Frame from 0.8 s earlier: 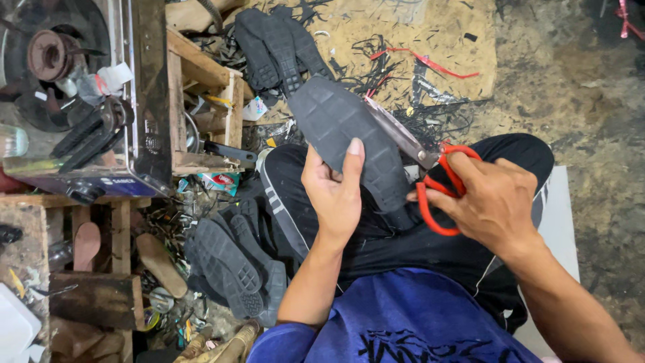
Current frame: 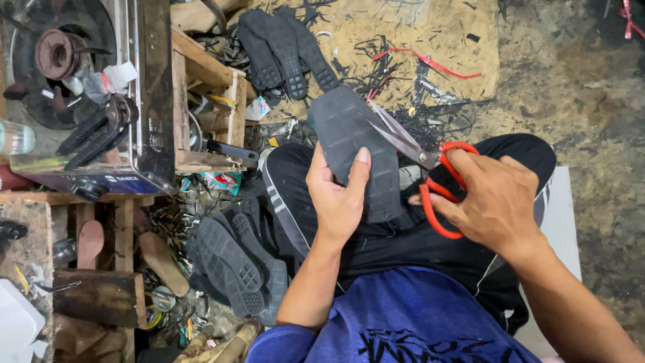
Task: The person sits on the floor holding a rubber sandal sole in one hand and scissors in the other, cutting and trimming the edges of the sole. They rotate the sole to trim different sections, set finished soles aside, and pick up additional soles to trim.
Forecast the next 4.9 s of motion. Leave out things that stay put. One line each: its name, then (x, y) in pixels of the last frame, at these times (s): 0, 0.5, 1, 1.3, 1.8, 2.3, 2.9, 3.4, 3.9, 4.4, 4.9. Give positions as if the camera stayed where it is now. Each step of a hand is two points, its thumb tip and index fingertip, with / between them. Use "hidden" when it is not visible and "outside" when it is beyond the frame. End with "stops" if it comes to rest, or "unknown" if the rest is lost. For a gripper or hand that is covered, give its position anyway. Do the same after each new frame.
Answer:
black rubber sandal sole: (355, 149) (369, 160) (366, 175) (371, 187) (371, 185) (367, 193) (336, 136) (330, 153) (329, 134) (337, 140) (330, 131)
red-handled scissors: (427, 161) (433, 159) (452, 156) (454, 159) (457, 165) (463, 170) (449, 179) (429, 168) (428, 174) (425, 176) (431, 179)
left hand: (365, 153)/(356, 134) (377, 164)/(366, 138) (367, 181)/(359, 129) (371, 197)/(373, 140) (369, 197)/(374, 139) (368, 196)/(376, 158) (364, 148)/(336, 114) (368, 158)/(319, 129) (363, 153)/(337, 120) (372, 163)/(346, 121) (348, 149)/(333, 125)
right hand: (416, 201)/(452, 165) (426, 195)/(458, 168) (445, 195)/(482, 154) (455, 197)/(485, 156) (462, 201)/(488, 162) (472, 207)/(500, 172) (436, 206)/(462, 194) (408, 203)/(448, 161) (419, 214)/(458, 185) (425, 214)/(454, 186) (423, 216)/(452, 181)

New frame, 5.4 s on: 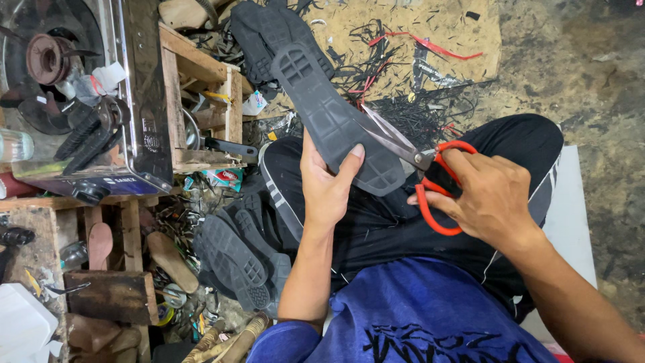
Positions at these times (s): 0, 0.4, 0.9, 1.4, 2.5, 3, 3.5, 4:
black rubber sandal sole: (333, 121) (345, 121) (374, 149) (387, 154) (350, 187) (299, 60) (301, 154) (302, 137)
red-handled scissors: (422, 160) (436, 165) (456, 155) (420, 152) (442, 168) (462, 149) (413, 160) (414, 161)
left hand: (360, 148)/(337, 111) (375, 157)/(352, 112) (346, 121)/(344, 103) (372, 142)/(366, 119) (356, 173)/(367, 148) (314, 127)/(290, 95) (358, 144)/(318, 122) (346, 144)/(319, 118)
right hand: (418, 199)/(447, 161) (425, 189)/(436, 169) (435, 184)/(448, 177) (402, 189)/(442, 148) (451, 212)/(468, 164) (450, 179)/(459, 179) (394, 198)/(430, 152) (398, 201)/(440, 168)

